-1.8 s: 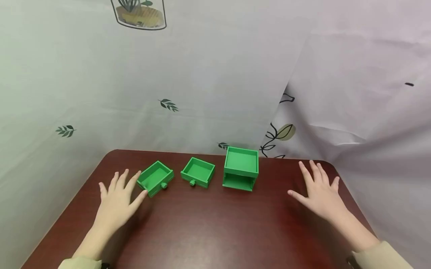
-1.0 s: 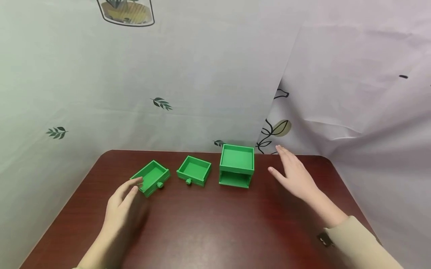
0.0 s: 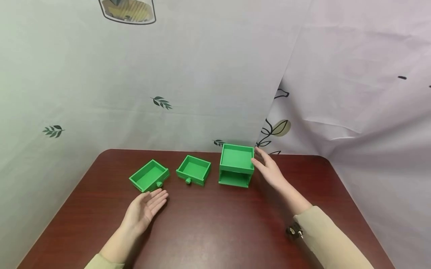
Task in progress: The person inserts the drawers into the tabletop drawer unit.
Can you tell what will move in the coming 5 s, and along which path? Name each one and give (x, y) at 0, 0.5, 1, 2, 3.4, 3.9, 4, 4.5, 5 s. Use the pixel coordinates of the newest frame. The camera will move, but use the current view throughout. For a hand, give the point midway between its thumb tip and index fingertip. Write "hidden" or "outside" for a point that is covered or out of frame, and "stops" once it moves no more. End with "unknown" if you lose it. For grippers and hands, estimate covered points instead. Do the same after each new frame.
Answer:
small green drawer with knob: (149, 177) (149, 177) (149, 177) (148, 178) (172, 185) (196, 188) (200, 188) (215, 190) (227, 190)
left hand: (151, 190) (150, 192) (150, 189) (150, 184) (171, 201) (194, 208) (198, 207) (214, 208) (227, 208)

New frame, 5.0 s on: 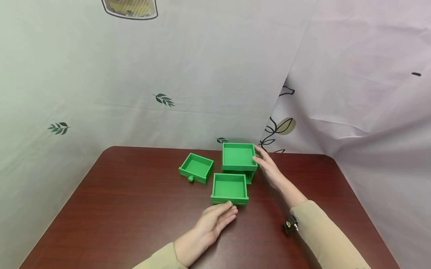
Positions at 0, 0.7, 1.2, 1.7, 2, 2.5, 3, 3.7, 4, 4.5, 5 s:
small green drawer with knob: (230, 189) (239, 183) (239, 180) (239, 177) (239, 176) stops
left hand: (229, 207) (240, 199) (240, 193) (240, 185) (240, 181) (239, 176) (239, 176) (234, 182) (228, 189) (216, 193) (202, 190)

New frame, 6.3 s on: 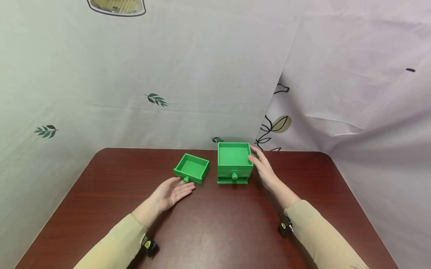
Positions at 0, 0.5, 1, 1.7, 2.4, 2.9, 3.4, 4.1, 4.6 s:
small green drawer with knob: (192, 168) (192, 169) (192, 171) (190, 173) (197, 184) (205, 191) (216, 193) (230, 196) (232, 194)
left hand: (180, 181) (185, 180) (186, 182) (184, 186) (191, 199) (200, 208) (210, 210) (225, 214) (231, 211)

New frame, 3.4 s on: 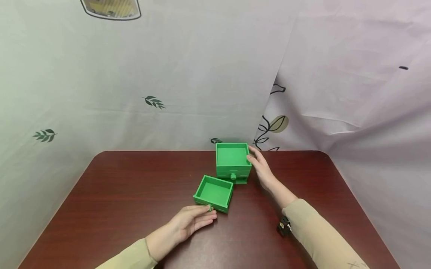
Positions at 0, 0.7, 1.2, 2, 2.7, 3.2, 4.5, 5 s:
small green drawer with knob: (214, 194) (229, 197) (230, 195) (235, 192) (234, 190) (233, 188) (232, 180) (233, 181)
left hand: (209, 210) (224, 214) (229, 211) (236, 208) (234, 206) (234, 202) (232, 184) (232, 184)

